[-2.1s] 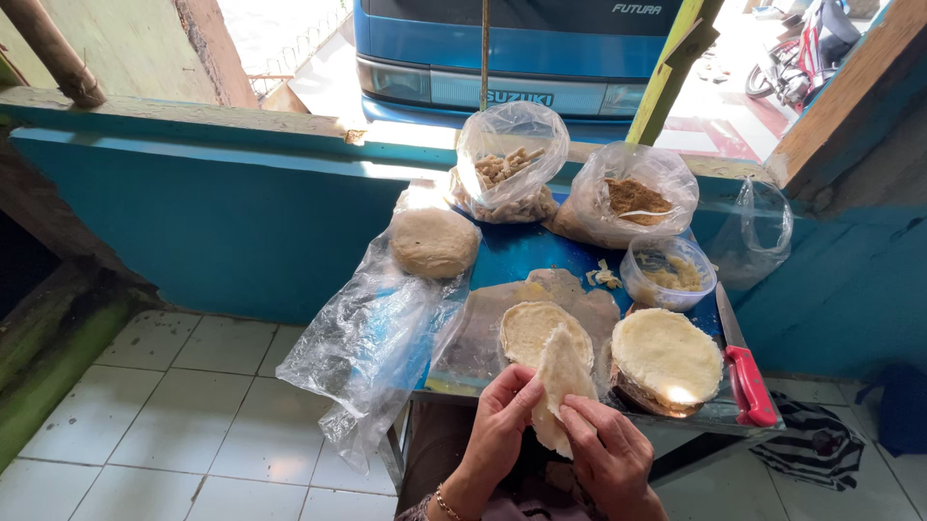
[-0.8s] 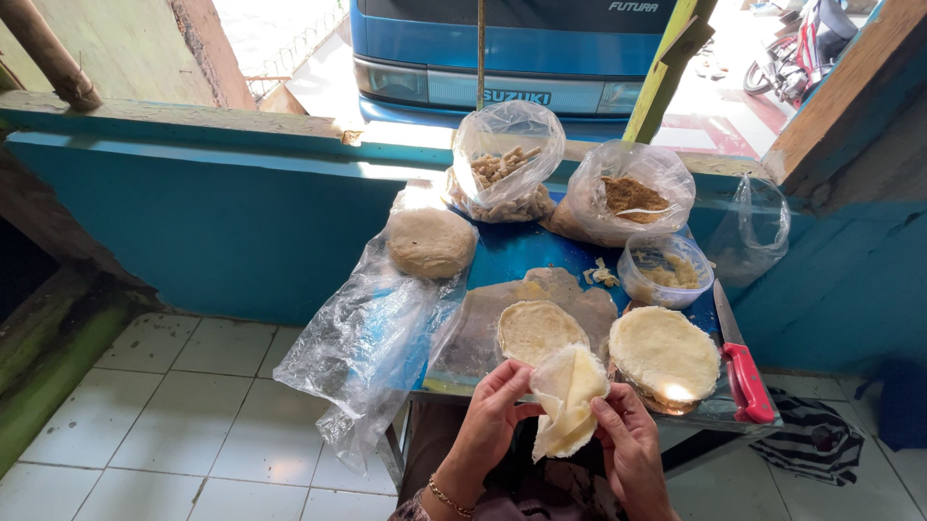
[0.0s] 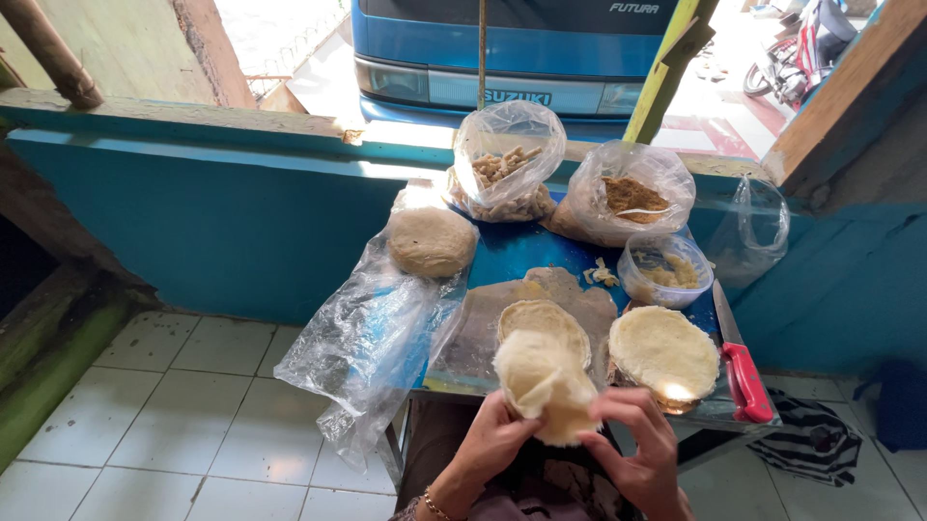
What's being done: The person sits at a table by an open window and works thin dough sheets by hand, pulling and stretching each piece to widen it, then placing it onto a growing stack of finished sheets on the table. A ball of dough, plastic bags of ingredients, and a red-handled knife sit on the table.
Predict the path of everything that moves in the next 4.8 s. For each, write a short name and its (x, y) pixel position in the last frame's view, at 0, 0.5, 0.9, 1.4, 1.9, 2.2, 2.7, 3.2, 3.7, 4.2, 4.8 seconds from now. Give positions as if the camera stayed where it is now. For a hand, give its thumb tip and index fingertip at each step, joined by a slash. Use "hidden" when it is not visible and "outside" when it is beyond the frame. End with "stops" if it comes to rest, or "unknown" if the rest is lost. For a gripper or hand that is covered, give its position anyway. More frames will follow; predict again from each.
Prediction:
layered round dough sheets: (547, 388) (561, 434) (553, 442) (557, 447) (517, 459) (495, 457) (469, 446) (458, 448) (473, 451) (546, 447) (567, 424)
thin round dough sheet: hidden hidden hidden hidden (582, 432) (589, 433) (779, 326) (656, 347) (663, 352) stops
left hand: (548, 416)/(556, 394) (548, 446)/(565, 436) (552, 437)/(561, 437) (534, 447)/(548, 444) (488, 444)/(508, 434) (468, 440)/(495, 426) (444, 438)/(473, 419) (450, 432)/(469, 422) (465, 436)/(480, 426) (541, 443)/(557, 436) (529, 411)/(544, 417)
right hand: (577, 425)/(589, 393) (573, 404)/(576, 398) (546, 446)/(555, 409) (586, 400)/(579, 395) (602, 395)/(594, 390) (613, 395)/(605, 389) (795, 295)/(792, 294) (645, 367)/(655, 344) (634, 371)/(640, 361) (578, 444)/(582, 381) (576, 387)/(575, 379)

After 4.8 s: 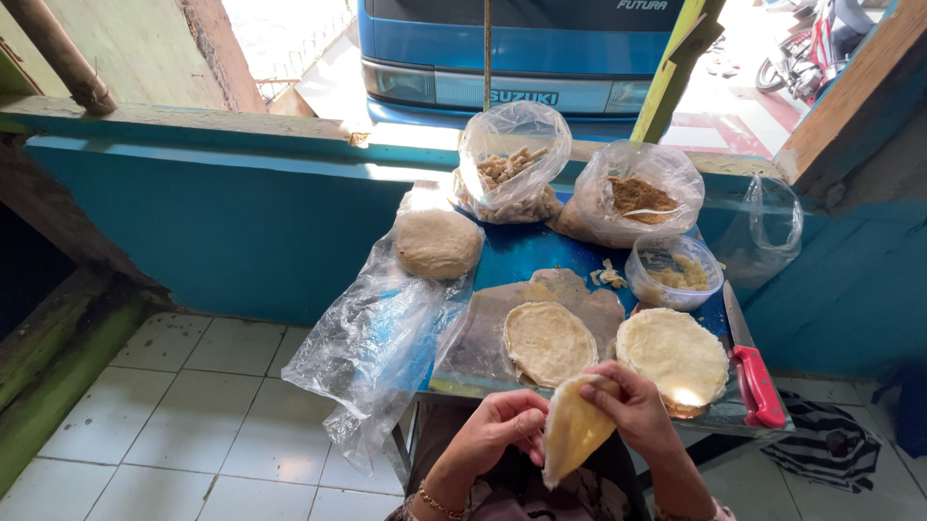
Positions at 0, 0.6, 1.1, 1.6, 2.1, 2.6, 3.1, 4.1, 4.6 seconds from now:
layered round dough sheets: (574, 427) (558, 357) (560, 369) (567, 411) (547, 426) (503, 415) (486, 411) (511, 431) (579, 425)
thin round dough sheet: hidden hidden hidden hidden (588, 420) (619, 421) (749, 288) (672, 355) (672, 355)
left hand: (536, 413)/(551, 420) (535, 381)/(538, 384) (537, 388)/(536, 389) (561, 404)/(560, 393) (534, 389)/(542, 383) (470, 387)/(477, 372) (470, 387)/(477, 375) (518, 409)/(523, 397) (534, 441)/(555, 418)
right hand: (583, 390)/(582, 381) (543, 395)/(551, 380) (570, 379)/(562, 378) (578, 380)/(571, 374) (613, 379)/(603, 378) (683, 384)/(655, 377) (732, 306)/(726, 301) (627, 404)/(642, 370) (610, 398)/(596, 380)

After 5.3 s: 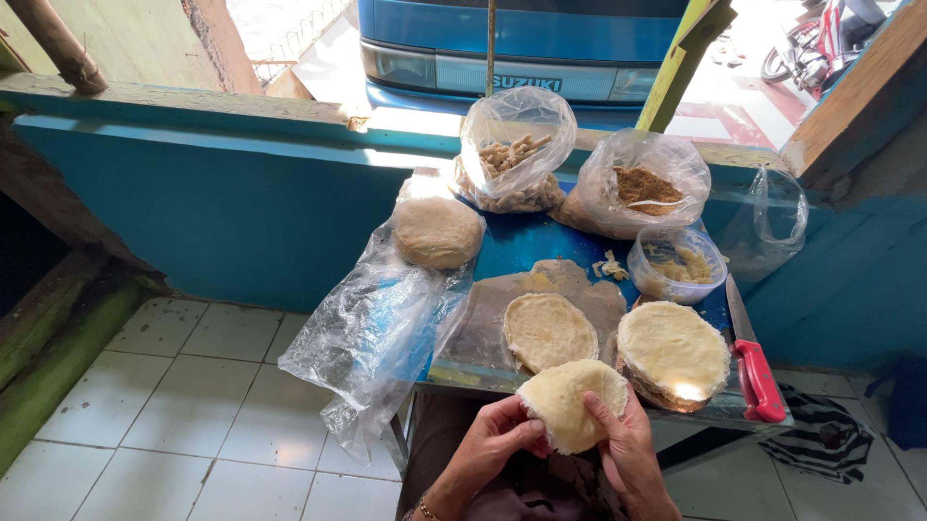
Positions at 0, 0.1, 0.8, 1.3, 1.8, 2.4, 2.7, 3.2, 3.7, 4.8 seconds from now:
layered round dough sheets: (571, 402) (570, 405) (557, 377) (555, 384) (557, 387) (557, 387) (554, 385) (563, 384) (562, 405) (579, 333)
left hand: (540, 423)/(553, 413) (539, 426)/(551, 413) (533, 384)/(534, 384) (548, 380)/(547, 378) (557, 386)/(551, 385) (553, 389)/(550, 385) (550, 382)/(544, 385) (568, 398)/(553, 390) (557, 380)/(550, 370) (466, 343)/(467, 350)
right hand: (594, 397)/(596, 372) (591, 399)/(593, 373) (575, 395)/(617, 358) (573, 397)/(566, 387) (574, 391)/(565, 391) (571, 402)/(565, 398) (578, 391)/(571, 389) (570, 400)/(575, 383) (571, 397)/(577, 378) (594, 297)/(599, 292)

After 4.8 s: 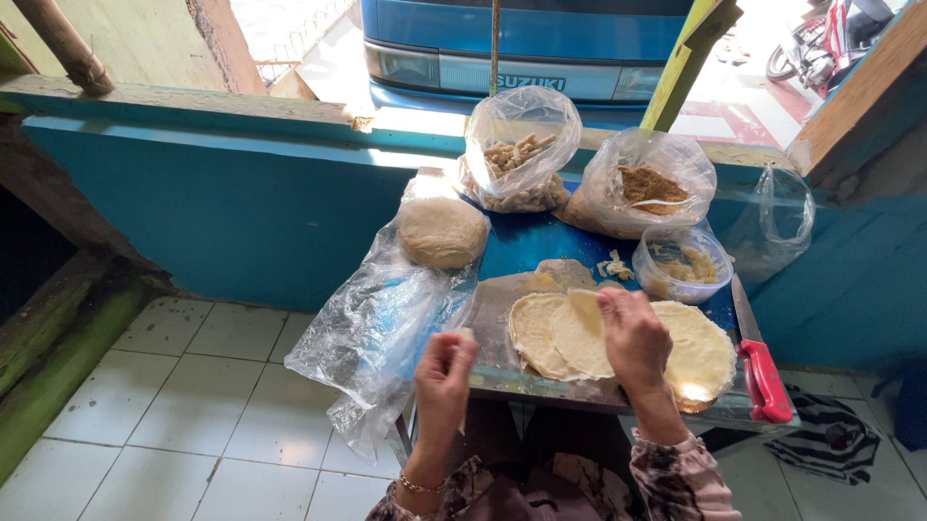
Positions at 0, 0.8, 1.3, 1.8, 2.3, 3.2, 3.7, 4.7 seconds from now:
layered round dough sheets: (584, 333) (590, 336) (590, 336) (590, 336) (590, 336) (590, 336) (598, 337) (564, 352)
thin round dough sheet: (461, 347) (556, 432) (564, 453) (577, 457) (591, 457) (667, 345) (679, 348) (679, 348)
left hand: (471, 342)/(472, 350) (537, 401)/(529, 392) (541, 398)/(539, 392) (547, 429)/(551, 427) (564, 426)/(566, 411) (652, 296)/(654, 283) (577, 348)/(580, 342) (557, 390)/(554, 380)
right hand: (599, 297)/(604, 292) (611, 412)/(598, 405) (589, 427)/(570, 418) (600, 424)/(583, 418) (614, 422)/(605, 415) (686, 308)/(695, 302) (625, 366)/(630, 351) (573, 391)/(575, 378)

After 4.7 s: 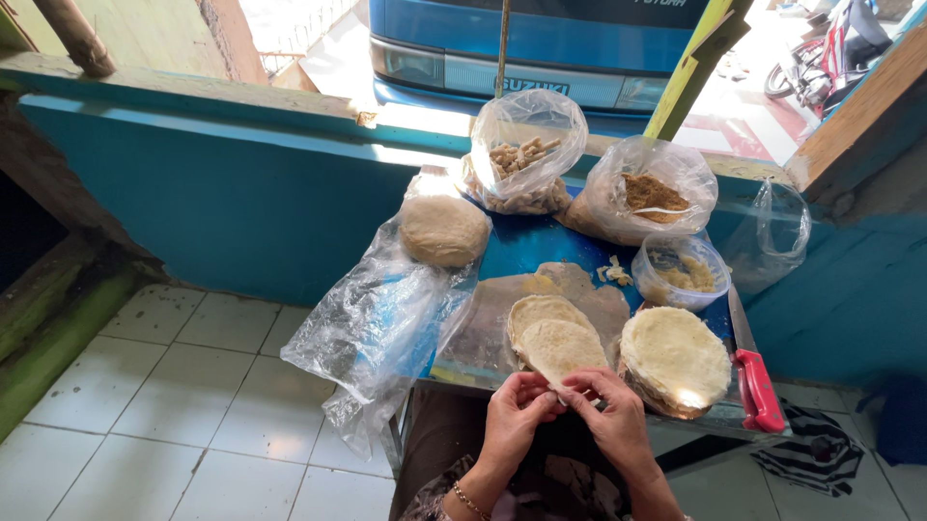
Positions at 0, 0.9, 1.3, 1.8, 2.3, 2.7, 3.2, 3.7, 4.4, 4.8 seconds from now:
layered round dough sheets: (562, 355) (560, 367) (559, 373) (558, 380) (563, 397) (551, 404) (558, 426) (564, 432) (550, 412) (540, 410)
left hand: (552, 393)/(548, 382) (549, 406)/(546, 391) (550, 408)/(547, 397) (543, 399)/(542, 400) (545, 406)/(545, 400) (534, 383)/(543, 387) (523, 399)/(538, 412) (532, 387)/(543, 392) (495, 378)/(507, 383) (520, 391)/(529, 393)
right hand: (567, 394)/(570, 382) (561, 412)/(563, 397) (565, 413)/(564, 404) (572, 403)/(566, 400) (576, 396)/(579, 392) (568, 407)/(571, 387) (577, 389)/(579, 383) (595, 405)/(589, 403) (622, 390)/(616, 388) (579, 401)/(584, 375)

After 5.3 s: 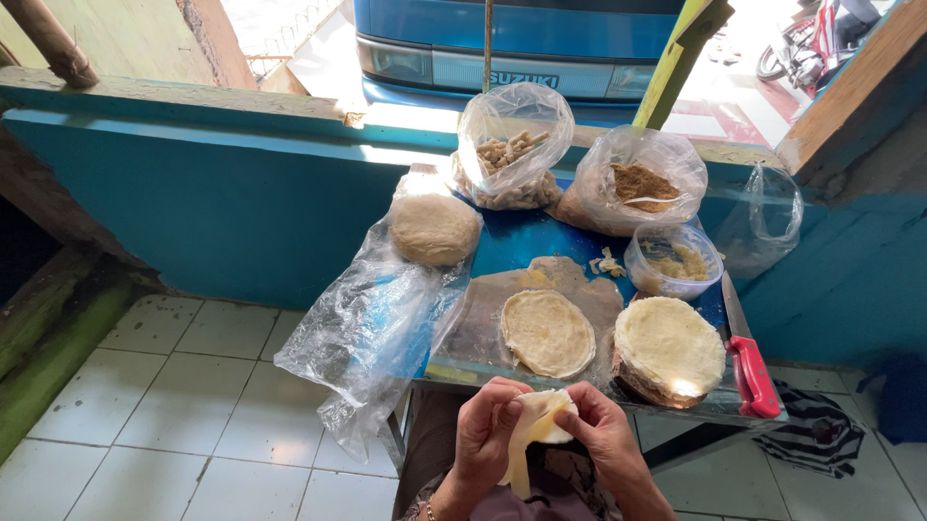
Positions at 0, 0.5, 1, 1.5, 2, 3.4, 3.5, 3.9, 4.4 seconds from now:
layered round dough sheets: (533, 427) (562, 441) (550, 434) (487, 404) (482, 405) (582, 420) (581, 424) (579, 407) (549, 445)
thin dough sheet with a small tear: hidden hidden hidden (585, 420) (667, 325) (669, 344) stops
left hand: (519, 404)/(524, 403) (556, 418)/(554, 411) (530, 400)/(531, 398) (444, 374)/(448, 370) (453, 377)/(461, 375) (532, 414)/(543, 405) (532, 418)/(542, 404) (522, 403)/(516, 382) (501, 377)/(576, 374)
right hand: (560, 412)/(557, 403) (569, 408)/(577, 404) (574, 398)/(580, 404) (633, 384)/(629, 391) (698, 292)/(693, 289) (611, 389)/(604, 380) (613, 388)/(603, 379) (606, 392)/(600, 382) (588, 432)/(591, 418)

